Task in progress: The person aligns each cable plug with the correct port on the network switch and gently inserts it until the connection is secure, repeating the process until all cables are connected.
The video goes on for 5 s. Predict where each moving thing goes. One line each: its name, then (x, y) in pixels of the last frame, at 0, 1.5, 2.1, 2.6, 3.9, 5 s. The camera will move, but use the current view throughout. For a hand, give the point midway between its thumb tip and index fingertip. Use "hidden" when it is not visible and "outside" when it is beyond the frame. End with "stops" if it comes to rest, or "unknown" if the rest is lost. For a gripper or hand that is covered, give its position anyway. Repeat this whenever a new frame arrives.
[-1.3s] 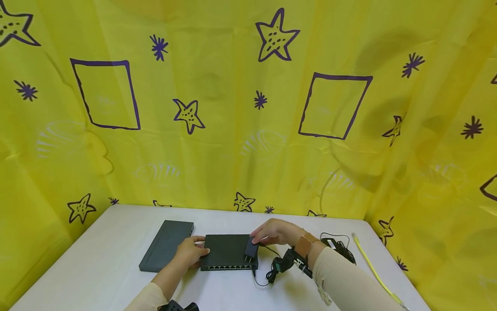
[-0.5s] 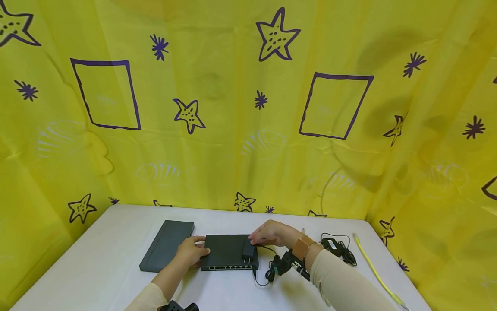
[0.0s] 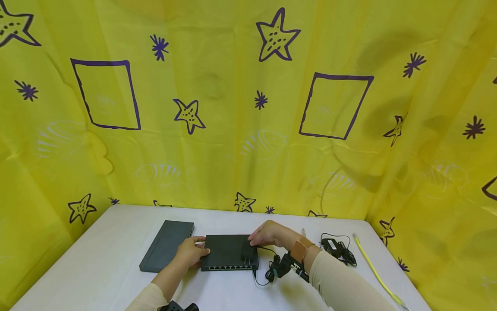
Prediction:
black wall plug adapter with cord: (248, 250) (249, 249) (243, 251) (231, 248) (241, 248) (241, 248)
right hand: (253, 245) (278, 264) (270, 251) (258, 242) (263, 245) (270, 251)

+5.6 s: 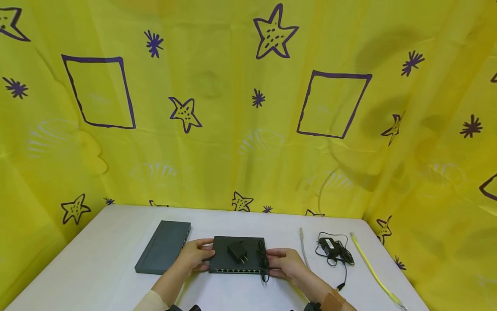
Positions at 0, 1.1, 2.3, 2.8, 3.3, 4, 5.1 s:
left hand: (217, 248) (217, 242) (216, 259) stops
right hand: (271, 258) (274, 260) (273, 247) (276, 245) (302, 229) (307, 231) (303, 236)

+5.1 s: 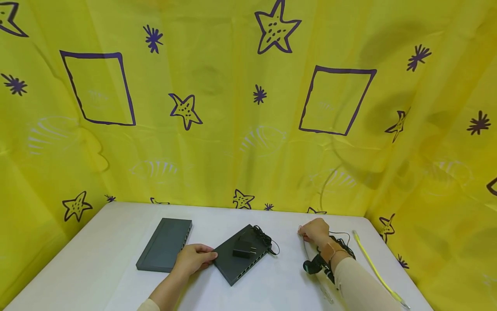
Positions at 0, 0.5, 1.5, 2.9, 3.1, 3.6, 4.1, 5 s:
gray ethernet cable: (312, 266) (312, 268) (311, 273) (298, 287) (296, 288) (287, 292) (275, 297) (266, 296)
right hand: (305, 234) (304, 236) (297, 246) (280, 266) (278, 267) (270, 270) (259, 274) (255, 276)

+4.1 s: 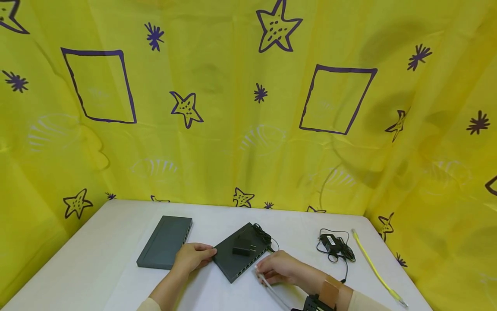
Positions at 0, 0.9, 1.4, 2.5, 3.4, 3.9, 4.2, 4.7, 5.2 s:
gray ethernet cable: (275, 294) (267, 293) stops

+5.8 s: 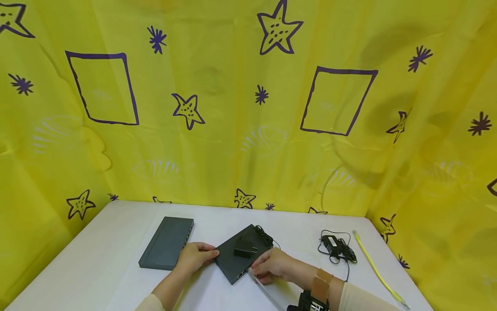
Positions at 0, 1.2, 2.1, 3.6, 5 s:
black network switch: (242, 254) (242, 254) (242, 252) (233, 236) (222, 235)
gray ethernet cable: (267, 294) (211, 280) stops
left hand: (219, 254) (220, 261) (221, 259) (213, 231) (201, 231)
right hand: (255, 274) (275, 226) (270, 236) (262, 234) (252, 234)

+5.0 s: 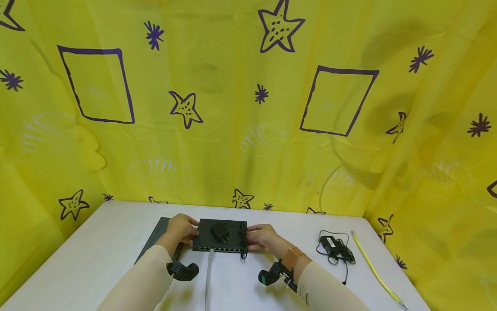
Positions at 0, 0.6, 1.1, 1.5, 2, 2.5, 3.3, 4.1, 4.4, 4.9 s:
gray network switch: (158, 237) (158, 237) (158, 237) (158, 237) (163, 247) (162, 248) (161, 252) (160, 255) (160, 258) (163, 259)
left hand: (199, 231) (169, 225) (155, 232) (155, 237) (155, 238) (156, 240) (153, 244) (152, 247) (151, 249) (154, 250)
right hand: (250, 234) (239, 221) (201, 233) (182, 249) (179, 256) (177, 256) (178, 258) (177, 260) (179, 261) (183, 261)

